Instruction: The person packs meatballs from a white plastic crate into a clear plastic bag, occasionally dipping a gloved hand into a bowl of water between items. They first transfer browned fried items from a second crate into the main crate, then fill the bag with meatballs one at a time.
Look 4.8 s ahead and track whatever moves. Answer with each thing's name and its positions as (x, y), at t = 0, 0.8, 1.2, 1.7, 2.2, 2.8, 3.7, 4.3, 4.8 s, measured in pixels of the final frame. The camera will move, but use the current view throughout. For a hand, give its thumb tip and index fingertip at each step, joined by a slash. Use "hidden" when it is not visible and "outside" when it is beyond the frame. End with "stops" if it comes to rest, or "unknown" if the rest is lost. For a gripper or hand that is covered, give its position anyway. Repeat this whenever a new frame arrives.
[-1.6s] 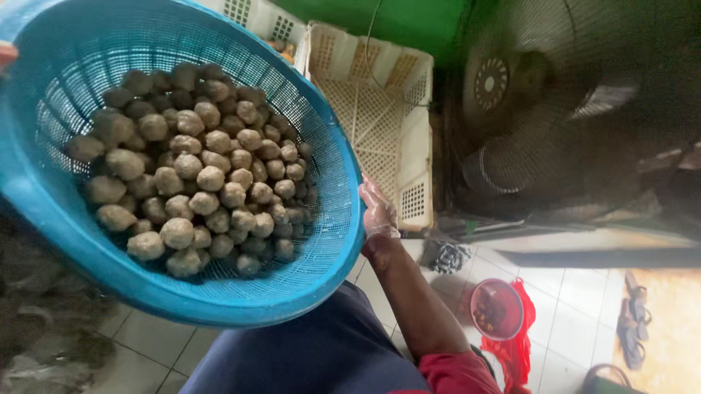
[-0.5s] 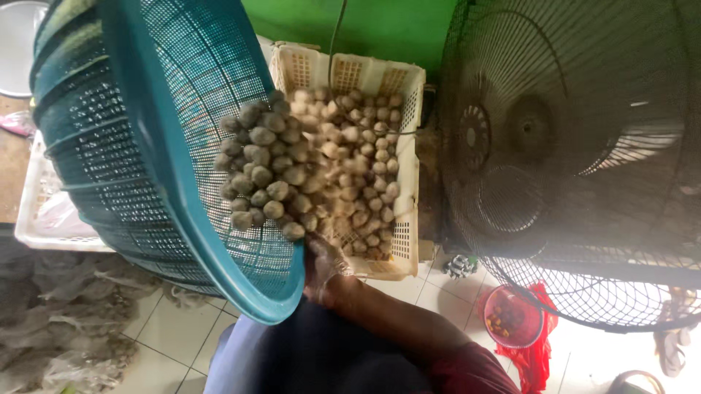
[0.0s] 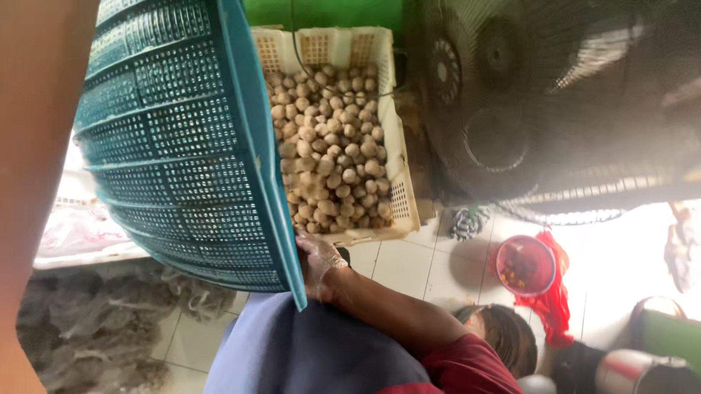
blue plastic colander: (186, 148) (203, 270) (428, 361) outside outside outside hidden hidden hidden
clear plastic bag with red print: (77, 232) (77, 232) (77, 232) (77, 232) (77, 232) (77, 232) (77, 232) (61, 207) (17, 191)
batch of grey meatballs: (331, 151) (331, 151) (331, 151) (331, 151) (331, 151) (331, 151) (320, 144) (287, 117) (287, 117)
left hand: (315, 192)/(290, 168) (70, 211)/(91, 189) (265, 315)/(280, 295) (305, 338)/(308, 335) (299, 353)/(304, 343) (114, 250)/(101, 240) (153, 214)/(131, 209) (158, 219)/(146, 205) (132, 181)/(159, 172)
right hand: (296, 236)/(276, 229) (387, 325)/(389, 302) outside outside outside (389, 326)/(399, 315) (314, 216)/(305, 203) (312, 171)/(316, 160) (244, 199)/(254, 185)

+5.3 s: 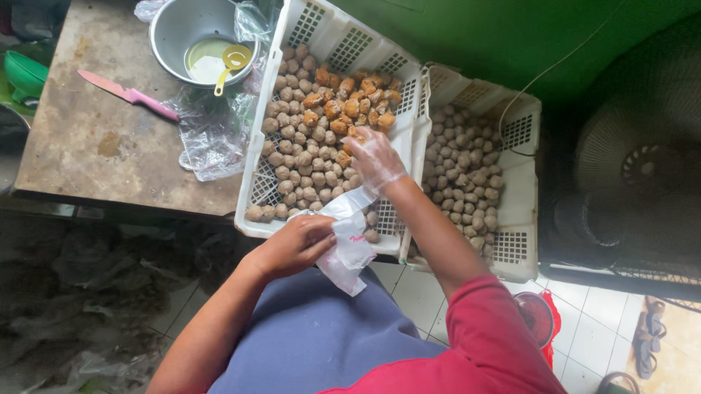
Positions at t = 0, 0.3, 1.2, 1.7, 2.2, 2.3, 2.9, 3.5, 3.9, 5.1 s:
clear plastic bag with red print: (345, 239) (344, 232) (341, 237) (335, 225) (335, 227) (340, 234) (335, 230) (332, 232) (336, 238) (341, 240)
right hand: (356, 165)/(346, 142) (352, 142)/(328, 131) (332, 95)/(329, 88) (265, 90)/(272, 56) (280, 173)/(264, 138) (288, 194)/(265, 167) (275, 107)/(283, 78) (314, 158)/(311, 136) (330, 139)/(326, 130) (335, 169)/(334, 163)

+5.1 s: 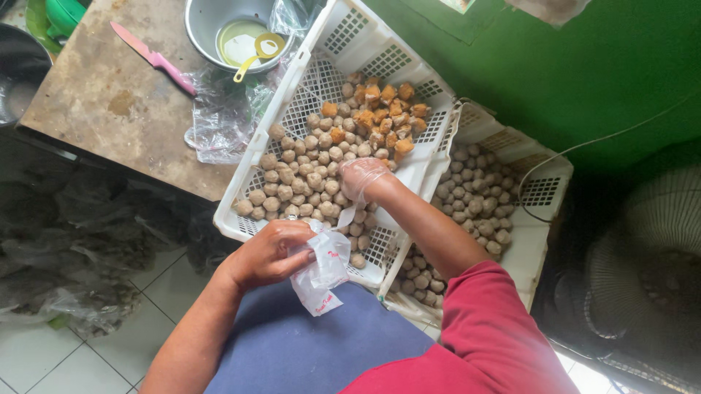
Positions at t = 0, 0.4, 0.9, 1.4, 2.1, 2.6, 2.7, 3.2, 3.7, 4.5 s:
clear plastic bag with red print: (321, 268) (321, 268) (322, 267) (321, 264) (324, 254) (328, 215) (336, 197) (312, 227) (265, 213) (244, 241)
left hand: (312, 259)/(316, 249) (313, 257)/(316, 248) (313, 258)/(319, 246) (313, 254)/(318, 244) (318, 240)/(316, 236) (337, 224)/(332, 197) (332, 232)/(332, 211) (228, 213)/(264, 152) (220, 191)/(220, 173) (284, 278)/(294, 253)
right hand: (343, 182)/(345, 176) (358, 138)/(363, 131) (358, 165)/(359, 158) (338, 116)/(322, 101) (330, 102)/(335, 76) (348, 217)/(360, 188) (370, 206)/(384, 188) (421, 213)/(410, 195) (377, 206)/(369, 188) (288, 257)/(289, 244)

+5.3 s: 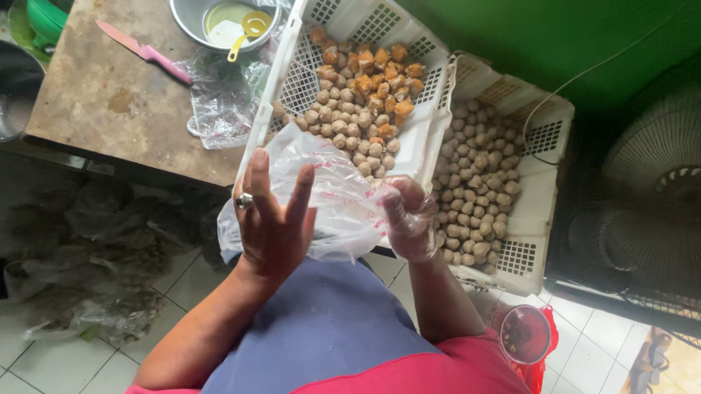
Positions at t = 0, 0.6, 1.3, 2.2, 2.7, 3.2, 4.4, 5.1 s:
clear plastic bag with red print: (318, 197) (225, 277) (248, 260) (289, 239) (295, 151) (274, 68) (417, 143) (379, 147)
left hand: (306, 205)/(300, 169) (229, 264)/(233, 224) (206, 252)/(202, 208) (245, 264)/(247, 216) (382, 140)/(406, 87) (335, 106)/(339, 53) outside (353, 225)/(370, 205)
right hand: (387, 193)/(379, 194) (248, 237)/(239, 209) (274, 299)/(279, 238) (321, 175)/(316, 157) (363, 175)/(357, 169) (448, 171)/(445, 162) (400, 146)/(402, 128) (417, 137)/(434, 117)

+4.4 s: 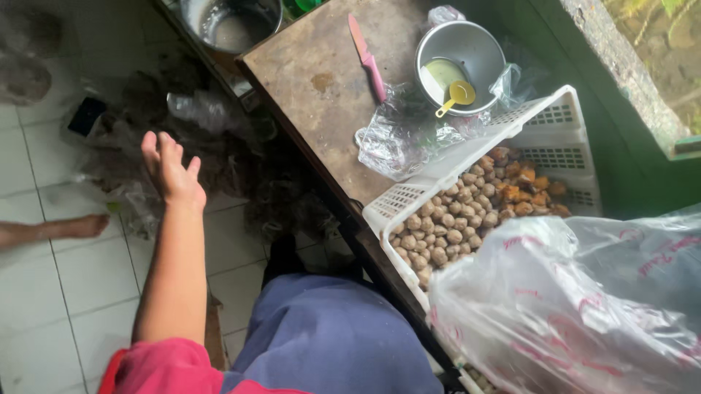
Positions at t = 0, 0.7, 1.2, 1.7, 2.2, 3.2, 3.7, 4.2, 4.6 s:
clear plastic bag with red print: (570, 306) (547, 295) (473, 249) (508, 197) (487, 220) (466, 239) (378, 289) (370, 303) (362, 296)
left hand: (173, 121)/(158, 110) (478, 343)/(523, 350) (461, 238)/(460, 220) (489, 173)/(515, 157) (482, 227)/(489, 221) (446, 273)/(454, 278) (303, 344)/(323, 332) (296, 355)/(314, 357) (278, 339)/(289, 342)
right hand: (550, 296)/(560, 281) (589, 312)/(616, 308) (497, 266)/(504, 259) (480, 221)/(490, 205) (502, 226)/(512, 222) (443, 259)/(445, 240) (478, 84)/(468, 72) (458, 75)/(449, 61) (439, 260)/(442, 247)

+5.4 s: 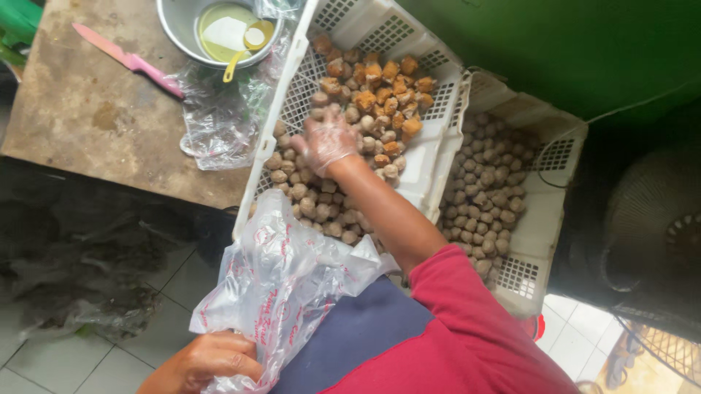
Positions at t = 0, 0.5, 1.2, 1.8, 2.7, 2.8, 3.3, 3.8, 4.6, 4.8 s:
clear plastic bag with red print: (279, 290) (274, 282) (269, 275) (246, 283) (252, 288) (255, 289) (259, 290) (263, 281) (265, 269) (263, 267)
left hand: (229, 393)/(254, 379) (221, 385)/(245, 369) (234, 373)/(264, 352) (159, 393)/(170, 355) outside/(180, 370) outside/(188, 370) outside/(206, 379) (209, 382)/(209, 347) (204, 362)/(216, 328) (204, 361)/(219, 331)
right hand: (295, 144)/(310, 124) (346, 196)/(341, 167) (227, 39)/(202, 26) (339, 168)/(321, 164) (348, 219)/(316, 201) (325, 201)/(305, 174) (320, 208)/(307, 182) (315, 156)/(336, 130) (343, 213)/(355, 191) (393, 167)/(386, 157)

